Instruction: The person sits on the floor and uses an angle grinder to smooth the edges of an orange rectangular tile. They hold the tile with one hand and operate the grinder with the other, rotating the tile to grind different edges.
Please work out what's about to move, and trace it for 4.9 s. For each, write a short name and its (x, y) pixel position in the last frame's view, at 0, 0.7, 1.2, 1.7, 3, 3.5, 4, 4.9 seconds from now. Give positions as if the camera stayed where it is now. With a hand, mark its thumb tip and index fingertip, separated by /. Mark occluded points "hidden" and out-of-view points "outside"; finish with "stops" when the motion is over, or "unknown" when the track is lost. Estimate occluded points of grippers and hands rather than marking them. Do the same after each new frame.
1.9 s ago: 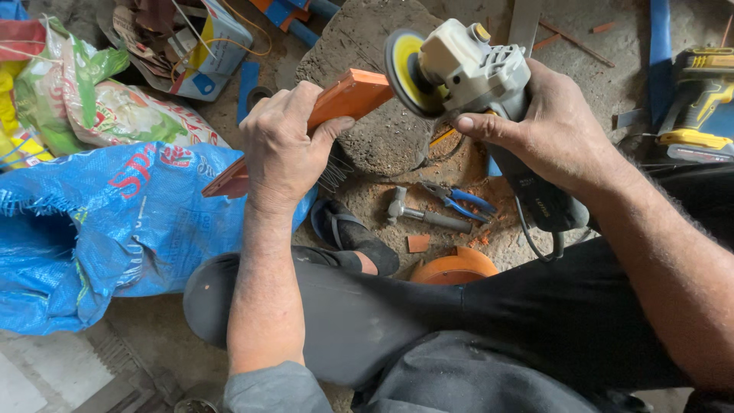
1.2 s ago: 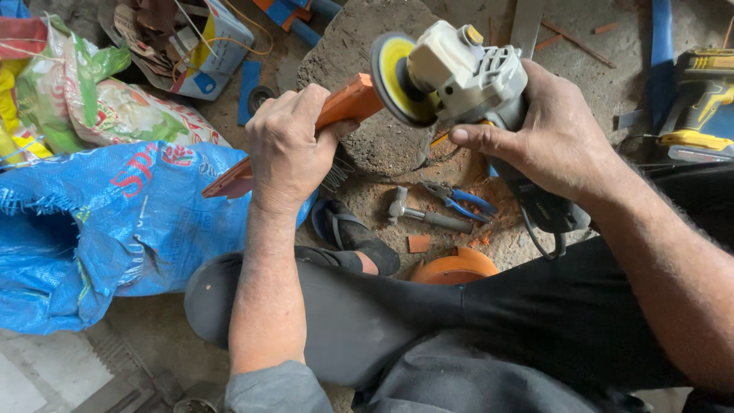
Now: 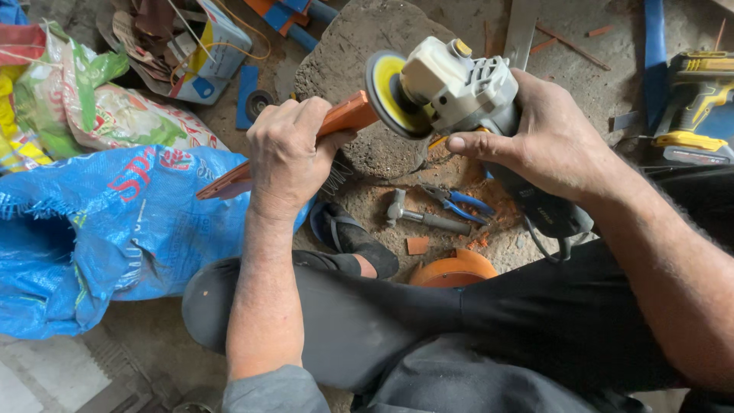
orange rectangular tile: (325, 126) (329, 124) (337, 110) (324, 122) (325, 123) (319, 122) (322, 146) (327, 145)
angle grinder with yellow disc: (490, 128) (515, 120) (519, 115) (499, 118) (509, 113) (520, 116) (522, 113) (515, 118)
left hand: (353, 132)/(326, 118) (344, 113)/(316, 98) (352, 118)/(318, 105) (358, 125)/(329, 110) (358, 130)/(332, 115) (338, 126)/(307, 113) (329, 117)/(307, 92) (334, 128)/(315, 93)
right hand: (451, 150)/(476, 92) (478, 122)/(500, 91) (479, 124)/(500, 89) (461, 152)/(490, 89) (465, 142)/(496, 83) (475, 127)/(512, 84) (487, 122)/(505, 85) (481, 134)/(492, 87)

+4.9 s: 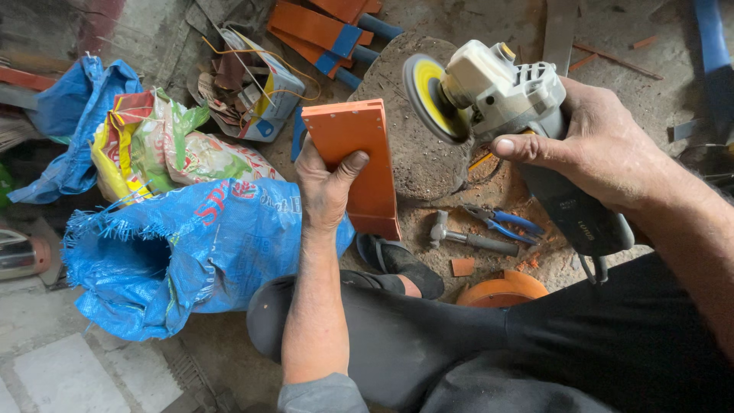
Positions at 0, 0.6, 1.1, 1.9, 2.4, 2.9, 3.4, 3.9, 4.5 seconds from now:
orange rectangular tile: (361, 170) (361, 154) (366, 153) (365, 154) (367, 153) (358, 139) (360, 142) stops
angle grinder with yellow disc: (531, 138) (528, 139) (518, 143) (522, 143) (519, 150) (528, 142) (529, 142) (538, 138) (531, 137)
left hand: (367, 155)/(351, 127) (373, 152)/(350, 123) (379, 150)/(360, 128) (377, 155)/(353, 126) (379, 153)/(357, 128) (370, 151)/(346, 131) (373, 155)/(347, 137) (372, 153)/(342, 142) (373, 155)/(342, 145)
right hand: (496, 154)/(510, 111) (492, 164)/(506, 110) (480, 165)/(494, 121) (487, 160)/(498, 123) (479, 165)/(488, 132) (489, 167)/(505, 106) (488, 163)/(510, 107) (494, 173)/(531, 103) (491, 178)/(525, 105)

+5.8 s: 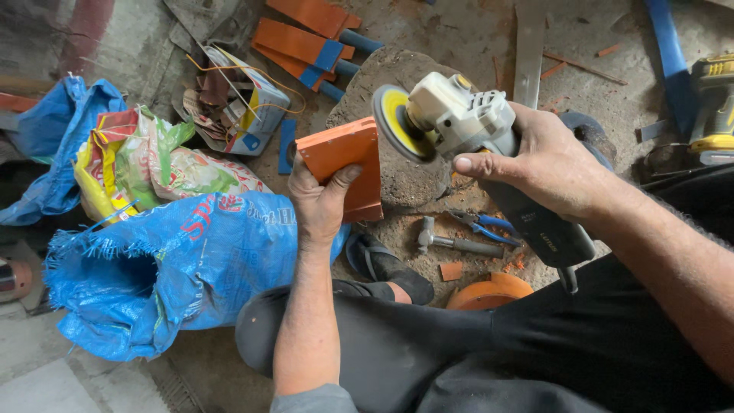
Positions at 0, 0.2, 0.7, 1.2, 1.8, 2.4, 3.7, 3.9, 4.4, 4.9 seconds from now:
orange rectangular tile: (349, 164) (350, 165) (359, 181) (343, 182) (326, 165) (331, 164) (337, 166) (339, 167) (337, 164) (335, 170)
angle grinder with yellow disc: (497, 158) (496, 152) (493, 155) (499, 147) (492, 143) (497, 144) (491, 148) (494, 149) (493, 150) (488, 154)
left hand: (358, 166)/(336, 142) (357, 163)/(336, 141) (336, 151)/(320, 132) (341, 152)/(324, 141) (351, 160)/(317, 165) (351, 163)/(317, 166) (355, 168)/(321, 168) (357, 168)/(323, 167) (347, 168)/(326, 162) (347, 172)/(322, 158)
right hand: (458, 168)/(472, 137) (458, 169)/(469, 133) (464, 156)/(473, 142) (463, 165)/(481, 119) (461, 180)/(487, 113) (463, 180)/(493, 116) (458, 189)/(486, 120) (460, 183)/(491, 125) (461, 185)/(485, 124) (460, 186)/(474, 127)

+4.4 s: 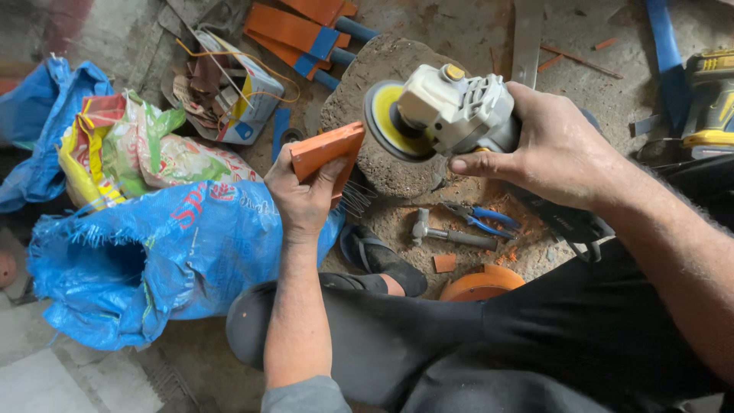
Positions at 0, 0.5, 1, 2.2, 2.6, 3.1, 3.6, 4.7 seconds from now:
orange rectangular tile: (330, 156) (328, 162) (332, 168) (351, 184) (352, 188) (317, 157) (282, 179) (314, 161)
angle grinder with yellow disc: (489, 140) (484, 145) (469, 146) (469, 157) (461, 157) (454, 157) (400, 171) (434, 155)
left hand: (340, 159)/(319, 154) (340, 164)/(315, 149) (336, 164)/(322, 148) (323, 152)/(321, 140) (319, 154)/(319, 142) (296, 171)/(276, 158) (306, 175)/(288, 169) (288, 185)/(279, 174)
right hand: (456, 176)/(481, 114) (455, 177)/(469, 117) (437, 178)/(452, 124) (433, 154)/(444, 138) (429, 151)/(439, 135) (420, 170)/(439, 135) (375, 210)/(393, 147) (397, 168)/(422, 133)

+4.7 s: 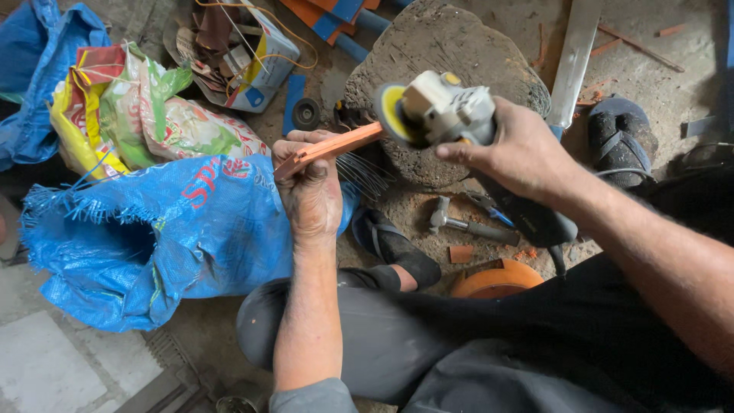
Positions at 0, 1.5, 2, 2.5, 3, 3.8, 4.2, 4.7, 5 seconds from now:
orange rectangular tile: (350, 141) (349, 144) (359, 129) (362, 132) (358, 133) (349, 139) (347, 139) (371, 135) (396, 106)
angle grinder with yellow disc: (479, 147) (469, 155) (511, 138) (508, 144) (475, 153) (472, 147) (469, 145) (489, 148) (541, 116)
left hand: (320, 166)/(308, 152) (320, 167)/(306, 156) (293, 138)/(280, 127) (286, 145)/(282, 139) (312, 157)/(299, 144) (326, 161)/(310, 146) (332, 161)/(314, 146) (334, 156)/(318, 146) (357, 121)/(338, 109)
right hand: (439, 158)/(466, 120) (434, 172)/(458, 125) (473, 144)/(496, 121) (471, 148)/(491, 122) (446, 180)/(476, 131) (444, 174)/(477, 124) (442, 177)/(472, 123) (450, 162)/(478, 115) (504, 120)/(515, 84)

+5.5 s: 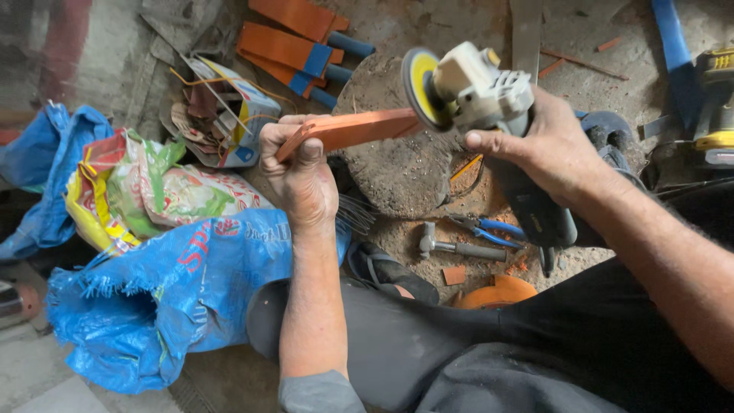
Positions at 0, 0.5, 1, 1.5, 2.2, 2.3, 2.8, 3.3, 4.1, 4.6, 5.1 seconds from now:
orange rectangular tile: (361, 128) (338, 126) (324, 137) (328, 134) (308, 150) (322, 145) (352, 127) (359, 130) (356, 137) (364, 129) (353, 129)
angle grinder with yellow disc: (505, 132) (467, 156) (459, 160) (463, 149) (461, 156) (468, 142) (490, 132) (497, 141) (489, 140) (504, 138) (501, 136)
left hand: (317, 143)/(302, 133) (321, 140)/(303, 130) (320, 146)/(305, 136) (327, 151)/(310, 140) (334, 148)/(316, 139) (336, 153)/(317, 141) (321, 154)/(306, 142) (311, 151)/(299, 144) (318, 161)/(301, 147) (305, 138)/(290, 138) (286, 136)/(274, 135)
right hand: (469, 145)/(484, 103) (433, 181)/(460, 113) (424, 181)/(447, 113) (424, 177)/(448, 103) (428, 198)/(450, 115) (432, 179)/(457, 106) (445, 149)/(470, 105) (450, 146)/(477, 108) (441, 146)/(468, 107) (459, 137)/(481, 106) (460, 139)/(476, 113)

